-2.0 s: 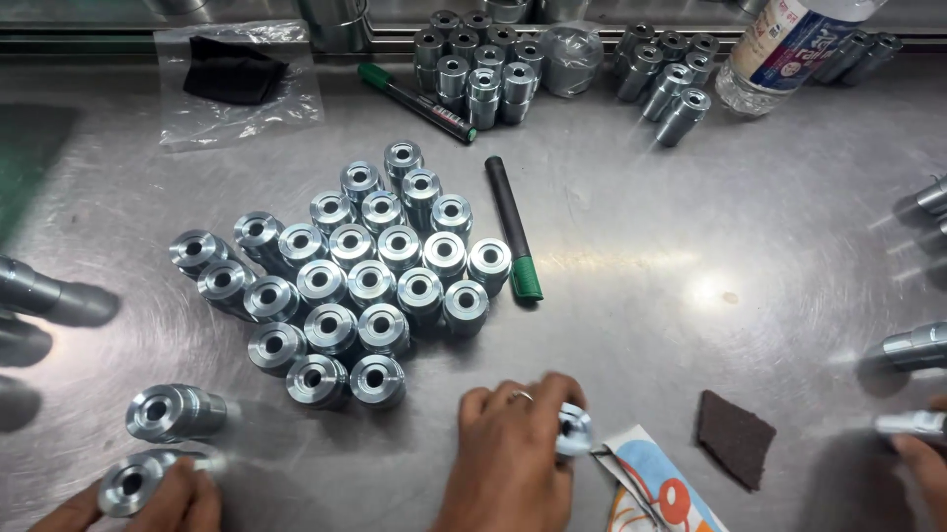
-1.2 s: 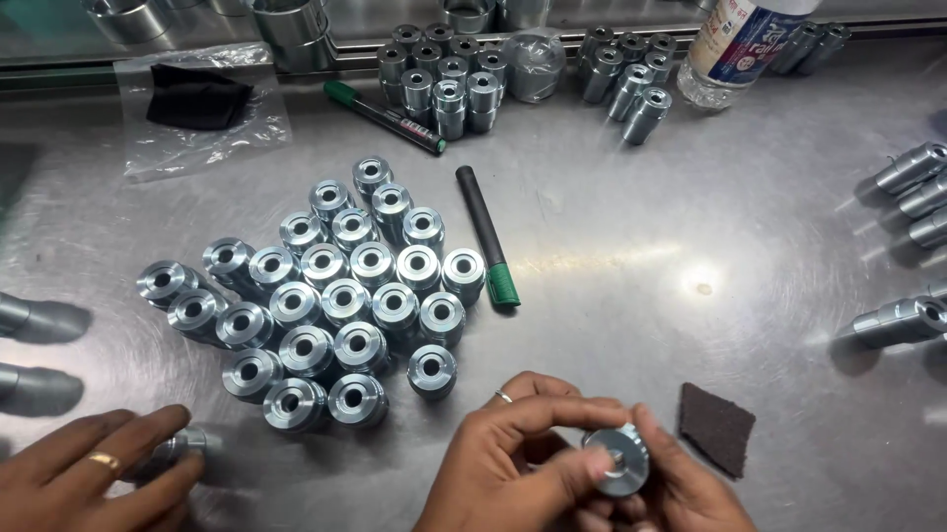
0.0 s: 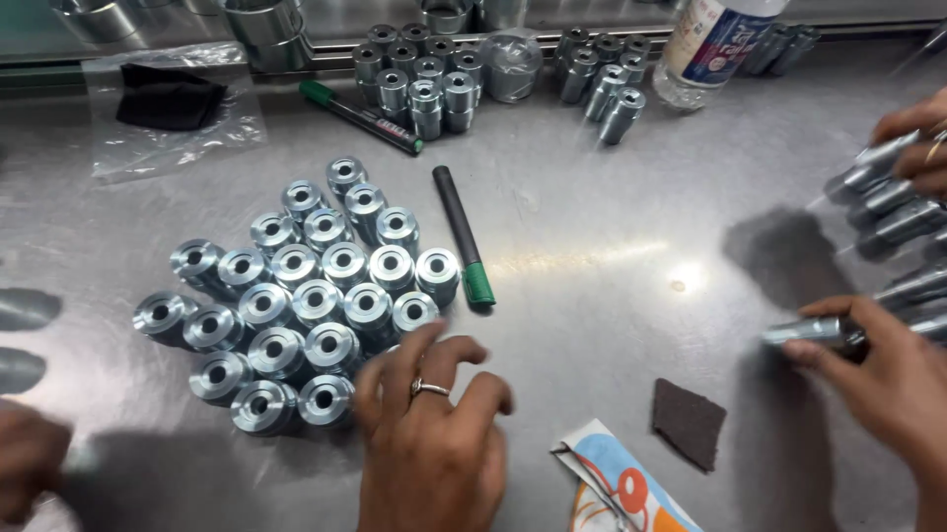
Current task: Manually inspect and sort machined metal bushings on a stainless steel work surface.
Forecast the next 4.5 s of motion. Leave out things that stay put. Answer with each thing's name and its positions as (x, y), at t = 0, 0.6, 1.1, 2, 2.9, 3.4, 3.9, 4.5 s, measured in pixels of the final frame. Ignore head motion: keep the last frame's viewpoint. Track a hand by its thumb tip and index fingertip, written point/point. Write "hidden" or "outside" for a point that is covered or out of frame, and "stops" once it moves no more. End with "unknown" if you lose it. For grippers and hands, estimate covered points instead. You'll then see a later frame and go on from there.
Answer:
steel bushing: hidden (407, 423) (407, 423) (334, 404) hidden hidden hidden hidden
steel bushing: (811, 334) (591, 442) (614, 464) hidden hidden hidden hidden hidden
bunch of steel bushings: hidden hidden hidden hidden outside outside (828, 234) (776, 276)
left hand: (473, 423)/(486, 401) (579, 469)/(581, 415) (597, 507)/(595, 430) (267, 435)/(282, 414) unknown
right hand: (783, 349)/(807, 323) (637, 403)/(579, 426) (634, 510)/(627, 421) (888, 101)/(919, 103) outside outside (861, 179)/(756, 190) (661, 160)/(692, 138)

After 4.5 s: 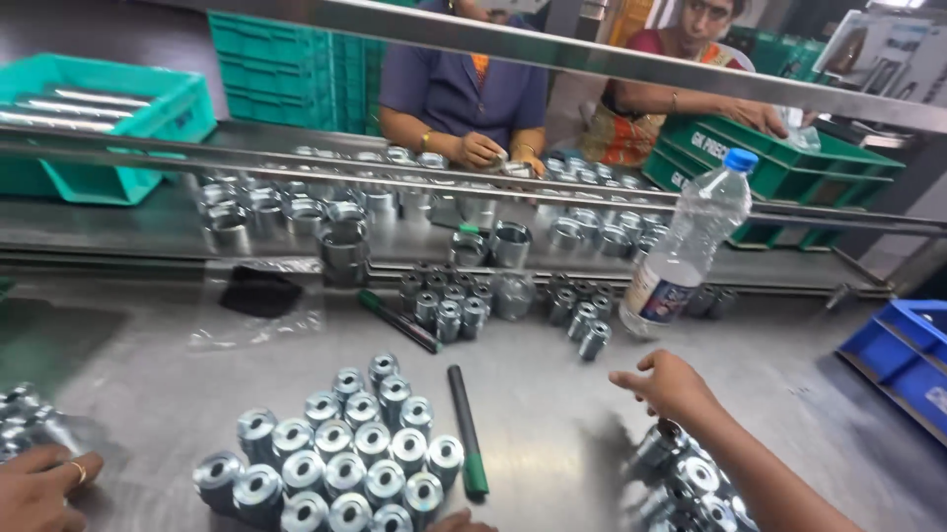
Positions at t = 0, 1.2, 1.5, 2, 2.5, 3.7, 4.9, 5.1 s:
steel bushing: hidden (593, 494) outside outside outside outside outside outside
left hand: (71, 515)/(71, 511) outside outside outside outside outside outside outside
right hand: (615, 380)/(639, 366) (585, 507)/(577, 495) outside outside outside outside outside outside

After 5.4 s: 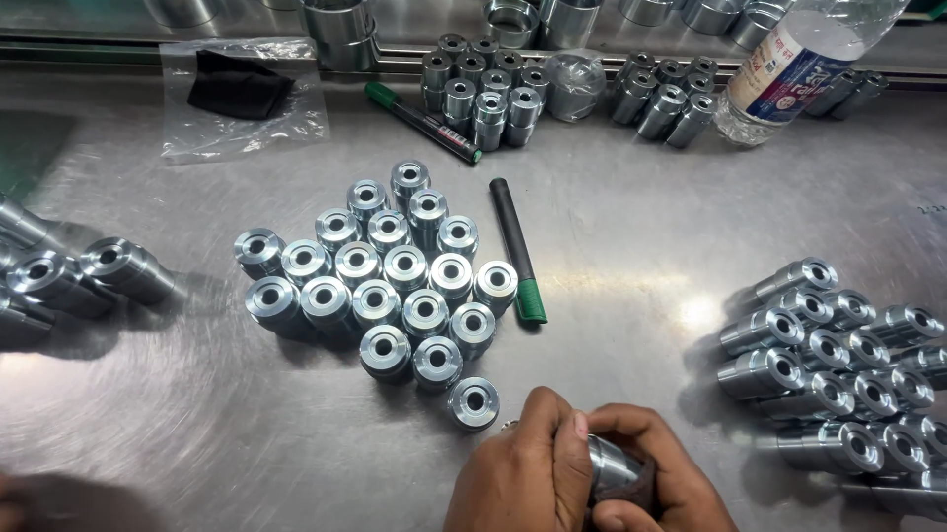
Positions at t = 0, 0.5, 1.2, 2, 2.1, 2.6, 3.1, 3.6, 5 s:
steel bushing: (616, 473) (619, 480) (618, 491) (603, 505) (605, 507) (611, 499) (620, 506) (610, 516) (617, 524)
dark brown abrasive pad: (633, 494) (634, 504) (642, 488) (674, 480) (679, 479) (700, 473) (655, 470) (663, 480) (645, 461)
left hand: (575, 411)/(565, 439) (596, 437)/(587, 457) (592, 438)/(583, 460) (573, 428)/(572, 470) (583, 440)/(577, 471) (568, 415)/(573, 455) (595, 434)/(581, 457) (579, 444)/(580, 468) (579, 451)/(584, 470)
right hand: (598, 498)/(600, 416) (635, 434)/(609, 439) (614, 497)/(624, 455) (595, 506)/(613, 478) (618, 480)/(620, 459) (674, 472)/(674, 435) (628, 452)/(602, 450) (618, 465)/(599, 446) (610, 461)/(577, 442)

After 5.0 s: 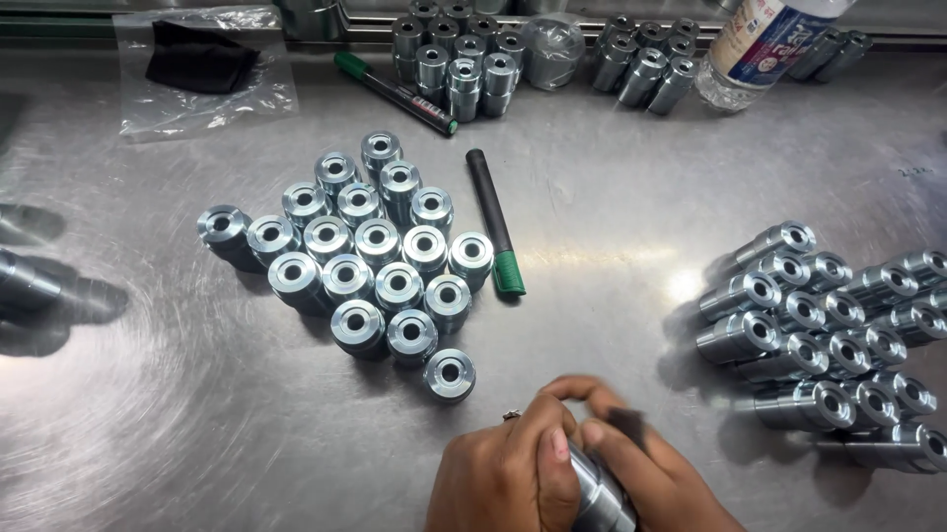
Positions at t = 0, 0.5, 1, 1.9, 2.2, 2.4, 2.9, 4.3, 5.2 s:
steel bushing: (598, 492) (592, 481) (613, 466) (601, 421) (600, 452) (463, 377) (425, 431) stops
steel bushing: (737, 337) (737, 337) (737, 337) (737, 337) (747, 332) (719, 368) (626, 444) (602, 456) (477, 328)
steel bushing: hidden hidden (794, 343) (794, 343) (794, 343) (794, 343) (794, 343) (786, 341) (658, 457)
dark brown abrasive pad: (627, 429) (608, 405) (630, 333) stops
left hand: (559, 421)/(566, 440) (548, 417)/(561, 438) (581, 432)/(575, 432) (595, 460)/(616, 399) (582, 456)/(594, 425) (525, 393)/(529, 368) (645, 467)/(629, 412) (600, 479)/(620, 422) (662, 477)/(662, 420)
right hand: (592, 430)/(561, 412) (582, 404)/(550, 383) (644, 480)/(611, 442) (638, 454)/(651, 382) (740, 365)/(777, 308) (703, 396)/(725, 343) (652, 396)/(598, 425) (723, 360)/(747, 313) (692, 411)/(626, 429)

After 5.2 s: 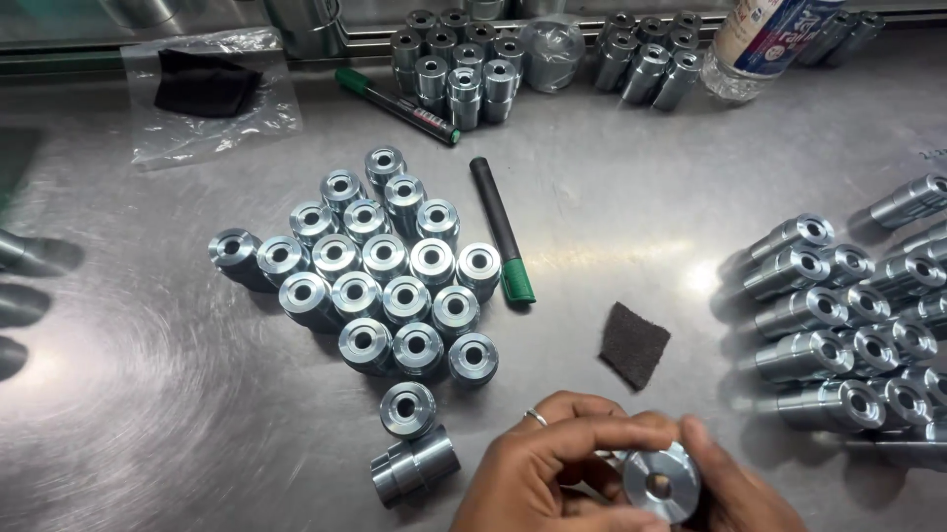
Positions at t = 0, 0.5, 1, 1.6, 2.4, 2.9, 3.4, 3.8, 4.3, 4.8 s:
steel bushing: (660, 482) (681, 495) (597, 497) (444, 407) stops
steel bushing: (784, 272) (784, 272) (781, 283) (649, 396) (631, 469) (650, 464) (504, 330) stops
steel bushing: hidden hidden hidden hidden (758, 279) (758, 279) (751, 281) (686, 400) (618, 447) (618, 425)
dark brown abrasive pad: (633, 344) (633, 344) (633, 344) (583, 390) (518, 399) stops
left hand: (660, 508)/(660, 445) (649, 508)/(655, 456) (589, 502)/(586, 458) (558, 433)/(560, 405) (629, 501)/(629, 432) (619, 484)/(627, 417) (633, 479)/(610, 479) (621, 460)/(618, 423) (624, 487)/(611, 419) (599, 445)/(600, 450)
right hand: (700, 427)/(632, 447) (726, 466)/(717, 443) (764, 276)/(809, 216) (673, 409)/(665, 379) (670, 489)/(666, 441) (651, 473)/(659, 414) (699, 290)/(723, 231) (687, 394)/(646, 387) (663, 427)/(627, 419) (618, 446)/(624, 403)

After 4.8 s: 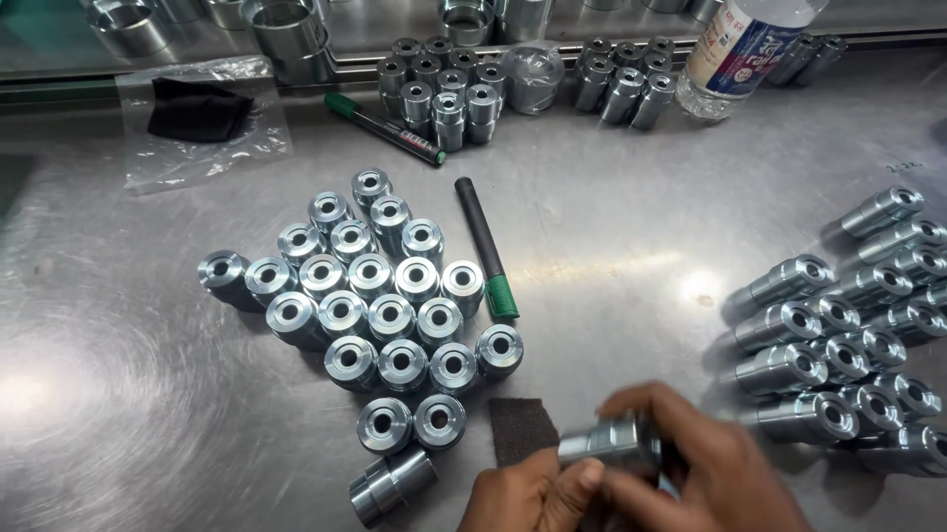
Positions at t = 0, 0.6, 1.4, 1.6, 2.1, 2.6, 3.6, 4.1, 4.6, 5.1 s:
steel bushing: (610, 443) (545, 348) stops
steel bushing: (784, 284) (763, 308) (612, 478) (638, 495) (554, 398) (500, 401) (500, 401) (500, 401) (513, 409) (525, 445)
steel bushing: (777, 327) (777, 327) (777, 327) (777, 327) (777, 327) (765, 378) (604, 474) (635, 483) (573, 402) (573, 402)
steel bushing: hidden hidden hidden hidden hidden (781, 327) (781, 327) (781, 327) (781, 327) (739, 365)
left hand: (593, 463)/(595, 469) (597, 489)/(579, 445) (611, 520)/(607, 439) outside/(612, 450) (536, 506)/(505, 464) (580, 504)/(573, 436) (603, 497)/(605, 438) (589, 467)/(604, 466) (485, 431)/(480, 398) (535, 481)/(512, 410)
right hand: (612, 464)/(617, 421) (736, 309)/(748, 278) (660, 432)/(602, 454) (657, 525)/(660, 447) (605, 438)/(607, 390) (755, 402)/(801, 356) (651, 419)/(585, 438) (650, 514)/(643, 459) (679, 389)/(695, 327) (755, 388)/(744, 338)

